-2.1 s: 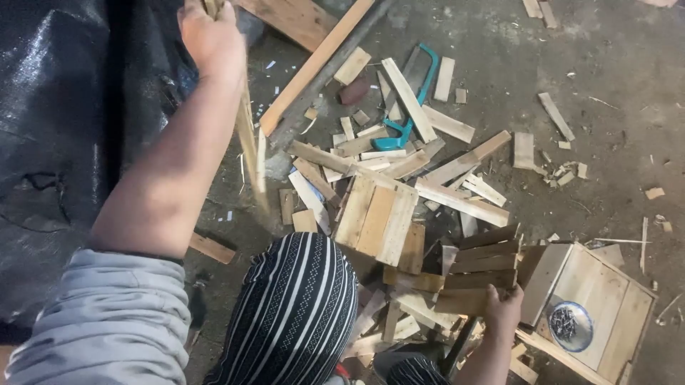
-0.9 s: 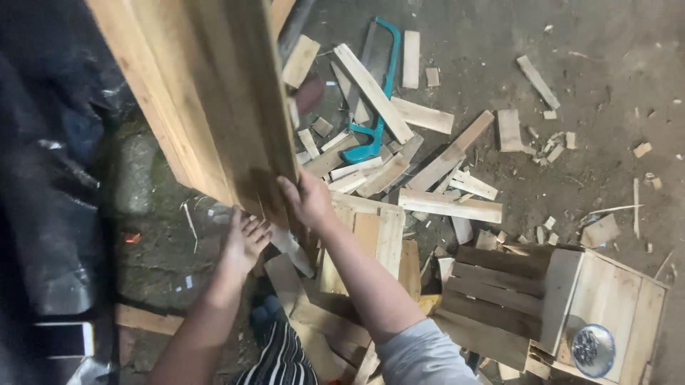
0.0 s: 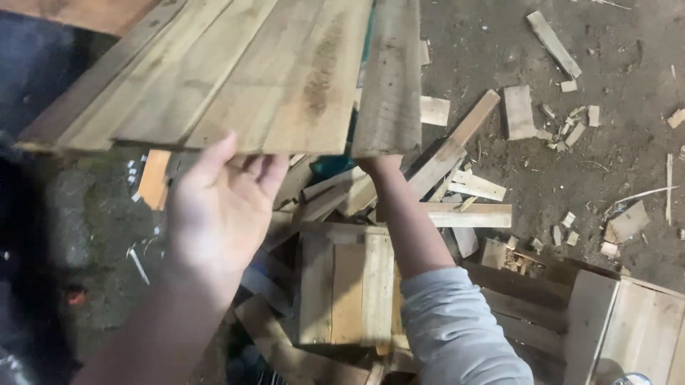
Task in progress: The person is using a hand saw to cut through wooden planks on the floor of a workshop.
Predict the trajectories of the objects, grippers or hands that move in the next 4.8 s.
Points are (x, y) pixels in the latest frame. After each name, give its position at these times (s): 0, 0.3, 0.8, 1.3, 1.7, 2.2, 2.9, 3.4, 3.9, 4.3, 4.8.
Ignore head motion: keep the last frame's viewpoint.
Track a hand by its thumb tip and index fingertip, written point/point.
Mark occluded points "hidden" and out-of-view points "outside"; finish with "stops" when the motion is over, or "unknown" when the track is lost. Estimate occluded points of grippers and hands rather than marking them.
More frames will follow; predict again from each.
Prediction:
teal hacksaw: (340, 163) (360, 77) (373, 175) (526, 285) (544, 377) (352, 309) (181, 215) (324, 266) (538, 365) (514, 349) (457, 342)
bundle of long wooden planks: (214, 75) (238, 49) (240, 49) (299, 108) (322, 140) (372, 330) stops
pale wooden slat: (387, 77) (389, 71) (380, 63) (647, 235) outside outside (364, 316) outside (363, 306) (346, 281) (337, 275)
left hand: (231, 141)/(238, 131) (230, 146)/(236, 136) (222, 137)/(230, 135) (352, 189)/(355, 182) (369, 229)/(372, 218) (339, 344)/(348, 341) (172, 310)/(187, 287) (317, 334)/(326, 318) (394, 339)/(378, 293) (333, 296)/(335, 279) (327, 284)/(325, 275)
right hand: (406, 89)/(381, 94) (390, 96)/(381, 104) (396, 126)/(402, 127) (608, 340)/(580, 289) outside outside (332, 339)/(344, 322) outside outside outside outside

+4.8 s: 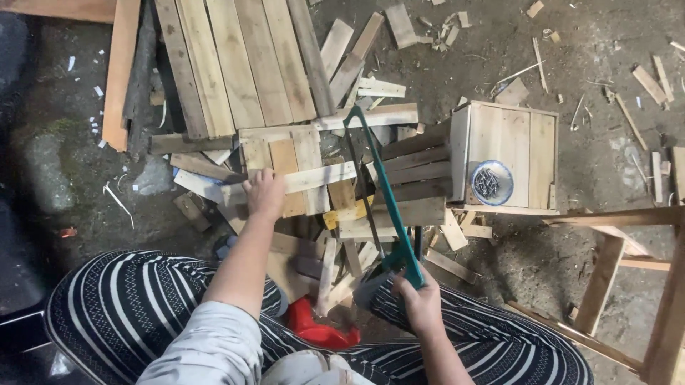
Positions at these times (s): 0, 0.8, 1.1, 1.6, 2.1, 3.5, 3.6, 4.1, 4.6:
teal hacksaw: (380, 198) (370, 203) (364, 199) (357, 189) (366, 206) (362, 190) (371, 188) (419, 158) (366, 180)
pale wooden slat: (289, 183) (291, 178) (287, 179) (286, 178) (287, 180) (290, 175) (288, 175) (288, 104) (288, 165)
left hand: (280, 187)/(278, 182) (318, 182)/(305, 157) (317, 181)/(310, 157) (319, 182)/(310, 159) (316, 180)/(309, 159) (318, 182)/(314, 159) (318, 182)/(312, 159) (297, 119)/(290, 118) (264, 167)/(263, 169)
right hand: (398, 282)/(397, 280) (384, 287)/(393, 259) (380, 285)/(388, 255) (369, 258)/(375, 244) (376, 283)/(376, 274) (371, 268)/(372, 259) (384, 263)/(380, 264) (407, 255)/(404, 263) (375, 259)/(380, 251)

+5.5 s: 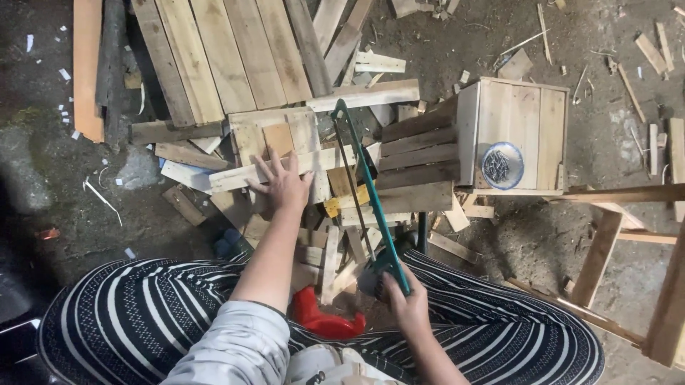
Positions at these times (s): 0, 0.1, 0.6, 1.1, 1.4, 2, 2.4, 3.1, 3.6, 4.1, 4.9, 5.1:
teal hacksaw: (366, 198) (364, 197) (359, 181) (371, 200) (370, 192) (368, 200) (367, 206) (359, 206) (346, 183) (355, 209) (351, 175) (344, 175)
left hand: (312, 172)/(294, 151) (310, 172)/(295, 149) (308, 172)/(296, 156) (309, 172)/(296, 157) (305, 155)/(303, 155) (308, 180)/(301, 153) (308, 179)/(302, 153) (310, 173)/(302, 151) (308, 174)/(304, 155) (310, 175)/(304, 156) (313, 178)/(308, 155) (315, 178)/(304, 157)
right hand: (385, 278)/(390, 260) (384, 279)/(388, 258) (370, 257)/(380, 241) (398, 279)/(395, 267) (397, 284)/(400, 259) (393, 285)/(396, 263) (388, 287)/(395, 265) (382, 287)/(384, 265) (358, 259)/(368, 241) (371, 294)/(378, 273) (350, 251)/(361, 238) (350, 246)/(352, 249)

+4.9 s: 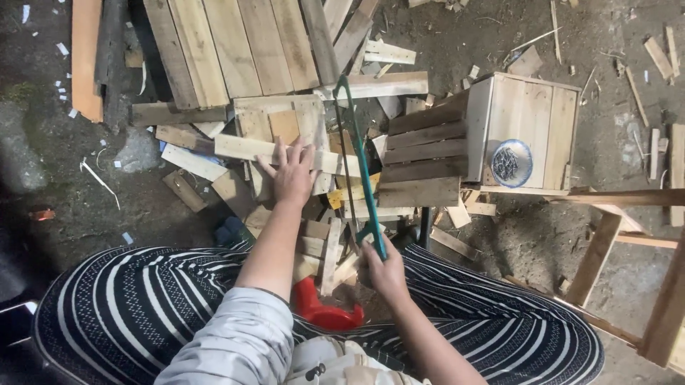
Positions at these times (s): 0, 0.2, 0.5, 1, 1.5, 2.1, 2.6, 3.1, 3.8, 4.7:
teal hacksaw: (358, 171) (351, 170) (356, 192) (358, 198) (355, 195) (353, 199) (359, 210) (368, 211) (363, 204) (359, 199)
left hand: (316, 172)/(313, 149) (319, 172)/(309, 151) (320, 168)/(310, 145) (318, 169)/(309, 145) (319, 168)/(309, 144) (317, 168)/(309, 146) (314, 172)/(309, 143) (321, 171)/(300, 146) (324, 158)/(307, 129) (324, 159)/(309, 134)
right hand: (355, 248)/(365, 235) (354, 243)/(357, 246) (363, 277)/(367, 251) (371, 281)/(378, 255) (363, 286)/(369, 257) (365, 290)/(359, 278) (372, 299)/(366, 293) (374, 300)/(370, 294) (370, 295)/(365, 290) (363, 287)/(360, 275)

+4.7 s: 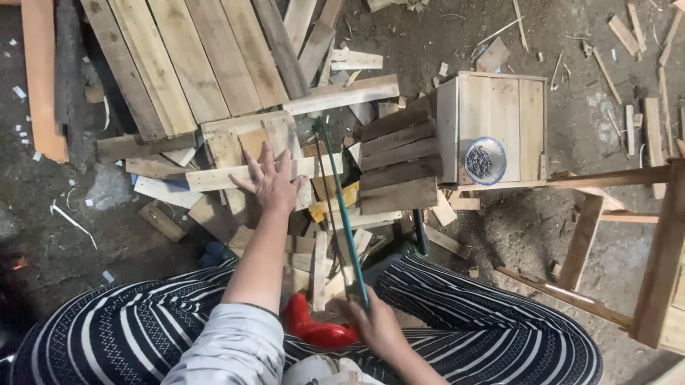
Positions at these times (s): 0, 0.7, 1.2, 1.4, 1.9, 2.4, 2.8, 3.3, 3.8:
teal hacksaw: (340, 214) (347, 217) (338, 185) (348, 211) (349, 214) (333, 187) (343, 201) (343, 196) (336, 190)
right hand: (352, 304)/(348, 291) (367, 304)/(361, 306) (345, 278)/(346, 269) (363, 300)/(357, 286) (364, 300)/(360, 302) (338, 277)/(343, 265) (356, 291)/(357, 279) (350, 287)/(351, 276) (342, 281)/(343, 268)

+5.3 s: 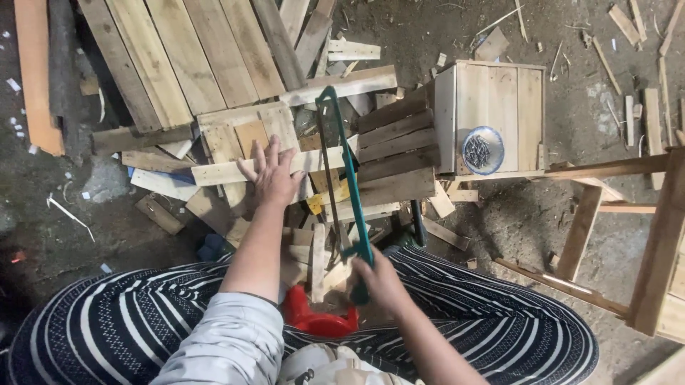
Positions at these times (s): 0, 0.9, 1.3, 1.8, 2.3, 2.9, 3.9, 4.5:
teal hacksaw: (342, 180) (346, 195) (338, 162) (352, 162) (360, 195) (348, 198) stops
pale wooden slat: (268, 167) (269, 166) (269, 167) (268, 168) (262, 172) (260, 171) (255, 172) (255, 175)
right hand: (351, 260)/(349, 257) (362, 278)/(356, 274) (348, 236)/(347, 241) (364, 252)/(366, 237) (375, 274)/(377, 254) (366, 282)/(367, 259) (364, 284)/(367, 260) (370, 289)/(372, 263)

